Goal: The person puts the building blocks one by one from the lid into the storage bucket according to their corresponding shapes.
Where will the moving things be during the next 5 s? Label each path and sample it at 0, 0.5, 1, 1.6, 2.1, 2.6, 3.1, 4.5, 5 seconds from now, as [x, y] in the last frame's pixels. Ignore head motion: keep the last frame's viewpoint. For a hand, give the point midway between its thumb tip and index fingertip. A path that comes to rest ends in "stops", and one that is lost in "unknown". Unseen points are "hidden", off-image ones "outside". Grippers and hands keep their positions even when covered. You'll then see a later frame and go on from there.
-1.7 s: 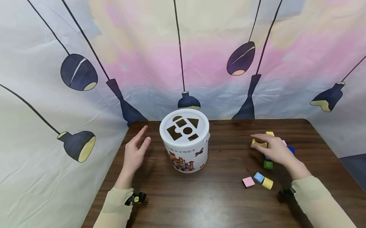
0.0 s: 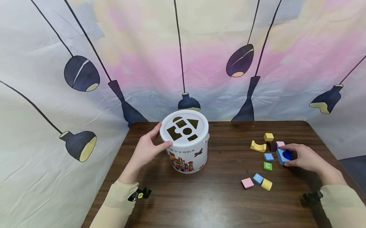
light blue arch block: [282, 156] [282, 156] [266, 144] [233, 132] [206, 125] [184, 127] [175, 129] [174, 132] hidden
right hand: [279, 157] [278, 156] [263, 143] [231, 131] [203, 124] [180, 125] [170, 127] [169, 130] [170, 130]

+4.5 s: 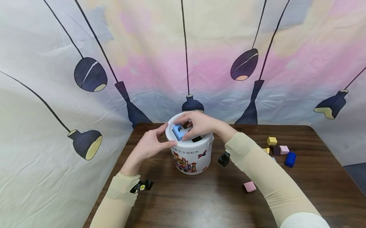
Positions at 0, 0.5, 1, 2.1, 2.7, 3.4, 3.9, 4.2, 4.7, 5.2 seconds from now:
dark blue cylinder block: [290, 160] [290, 160] [290, 160] [290, 160] [290, 159] [291, 159] [293, 158] [293, 158] [290, 148] [272, 136]
right hand: [173, 131] [174, 131] [185, 124] [286, 148] [291, 155] [290, 157] [291, 156] [291, 154] [287, 144] [270, 135]

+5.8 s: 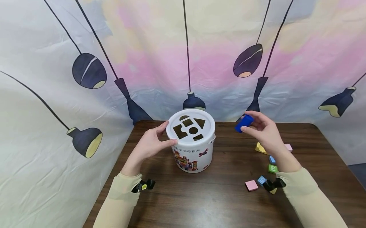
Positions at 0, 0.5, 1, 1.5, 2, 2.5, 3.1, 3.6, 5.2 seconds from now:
dark blue cylinder block: [244, 124] [222, 116] [201, 117] [195, 123] [194, 125] [194, 125] hidden hidden hidden
right hand: [240, 120] [217, 112] [196, 114] [188, 120] [187, 122] [186, 123] [186, 124] [189, 125] [256, 141]

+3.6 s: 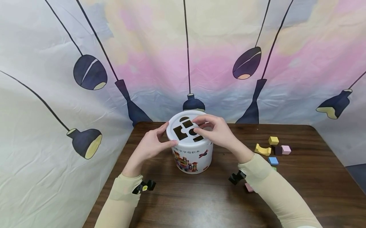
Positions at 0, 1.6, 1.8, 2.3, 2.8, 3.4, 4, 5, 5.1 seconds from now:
yellow arch block: [262, 150] [262, 150] [262, 150] [263, 150] [261, 150] [259, 151] [259, 151] [254, 146] [252, 145]
right hand: [189, 126] [256, 142] [256, 144] [259, 148] [259, 152] [259, 156] [258, 155] [254, 150] [253, 149]

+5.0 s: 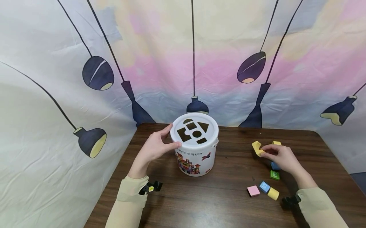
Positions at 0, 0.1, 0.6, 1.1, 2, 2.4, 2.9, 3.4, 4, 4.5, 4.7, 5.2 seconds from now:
yellow arch block: [258, 149] [257, 148] [249, 141] [243, 131] [212, 127] [194, 127] [185, 130] [183, 132] [183, 133] [183, 133] hidden hidden
right hand: [257, 153] [256, 152] [250, 143] [243, 134] [213, 131] [196, 132] [185, 135] [182, 136] stops

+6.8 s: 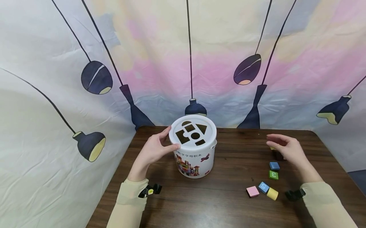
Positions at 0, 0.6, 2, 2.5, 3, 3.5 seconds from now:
right hand: [264, 139] [284, 149] [286, 154] [287, 153] stops

